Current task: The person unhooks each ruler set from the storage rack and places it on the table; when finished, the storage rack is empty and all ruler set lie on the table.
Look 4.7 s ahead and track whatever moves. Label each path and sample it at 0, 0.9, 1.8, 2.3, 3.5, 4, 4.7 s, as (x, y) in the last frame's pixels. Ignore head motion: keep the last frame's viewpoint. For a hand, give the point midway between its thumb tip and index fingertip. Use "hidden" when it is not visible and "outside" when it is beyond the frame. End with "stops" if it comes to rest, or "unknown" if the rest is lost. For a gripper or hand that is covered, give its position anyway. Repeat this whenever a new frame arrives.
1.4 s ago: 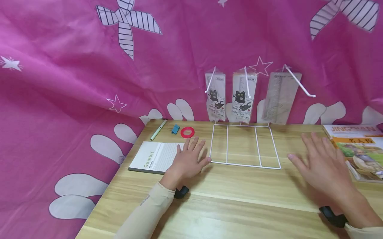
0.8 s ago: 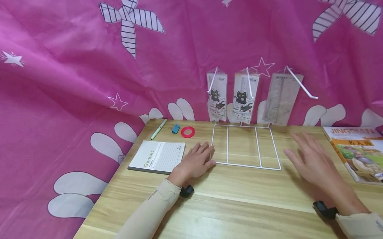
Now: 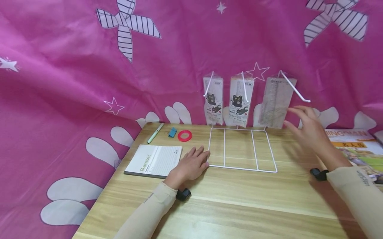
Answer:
clear grey ruler set packet: (277, 103) (276, 102) (280, 109) (283, 114) (293, 127) (297, 134) (304, 143)
right hand: (284, 116) (277, 113) (282, 114) (288, 119) (302, 134) (307, 141) (318, 150)

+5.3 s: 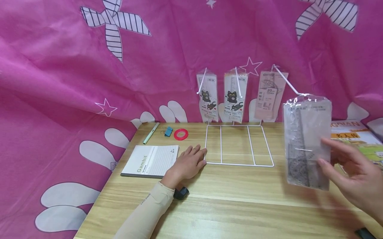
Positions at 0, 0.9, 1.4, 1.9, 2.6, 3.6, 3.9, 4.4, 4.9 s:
clear grey ruler set packet: (308, 143) (322, 140) (319, 144) (320, 149) (318, 151) (314, 153) (310, 156) stops
right hand: (321, 151) (331, 141) (322, 138) (323, 144) (320, 145) (323, 150) (323, 151) (312, 146) (294, 136)

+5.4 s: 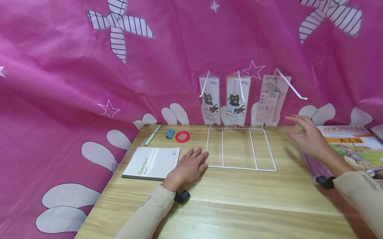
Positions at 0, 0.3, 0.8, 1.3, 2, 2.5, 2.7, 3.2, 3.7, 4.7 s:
pink ruler set packet: (273, 100) (273, 100) (273, 100) (271, 100) (275, 107) (280, 110) (282, 113) (286, 121) (294, 133) (306, 147)
right hand: (284, 125) (280, 121) (277, 118) (273, 113) (280, 114) (289, 114) (291, 117) (296, 127) (306, 140) (320, 154)

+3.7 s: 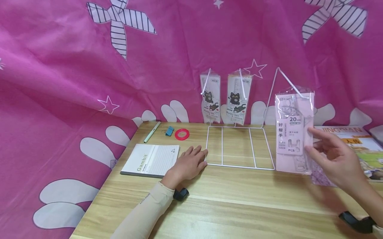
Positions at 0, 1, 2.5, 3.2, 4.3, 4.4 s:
pink ruler set packet: (294, 133) (306, 147) (307, 157) (296, 152) (288, 154) (288, 154)
right hand: (307, 140) (321, 154) (320, 158) (303, 151) (293, 152) (292, 153)

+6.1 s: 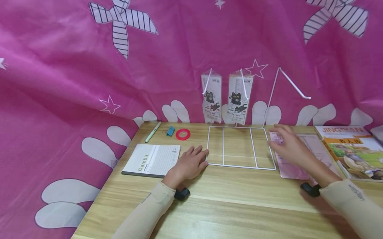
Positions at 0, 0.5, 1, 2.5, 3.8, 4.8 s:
white black-cat ruler set packet: (239, 100) (239, 100) (239, 100) (243, 110) (249, 134) (254, 146)
right hand: (266, 136) (246, 119) (243, 114) (247, 114) (257, 138) (264, 151)

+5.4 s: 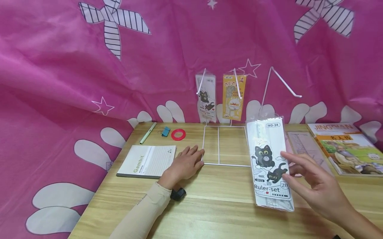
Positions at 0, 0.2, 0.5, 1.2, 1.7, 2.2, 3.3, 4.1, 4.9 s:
white black-cat ruler set packet: (270, 163) (277, 169) (287, 179) (309, 199) (317, 209) (319, 212) stops
right hand: (282, 167) (288, 172) (296, 180) (316, 195) (326, 210) (334, 215) (318, 203) (273, 159) (249, 123)

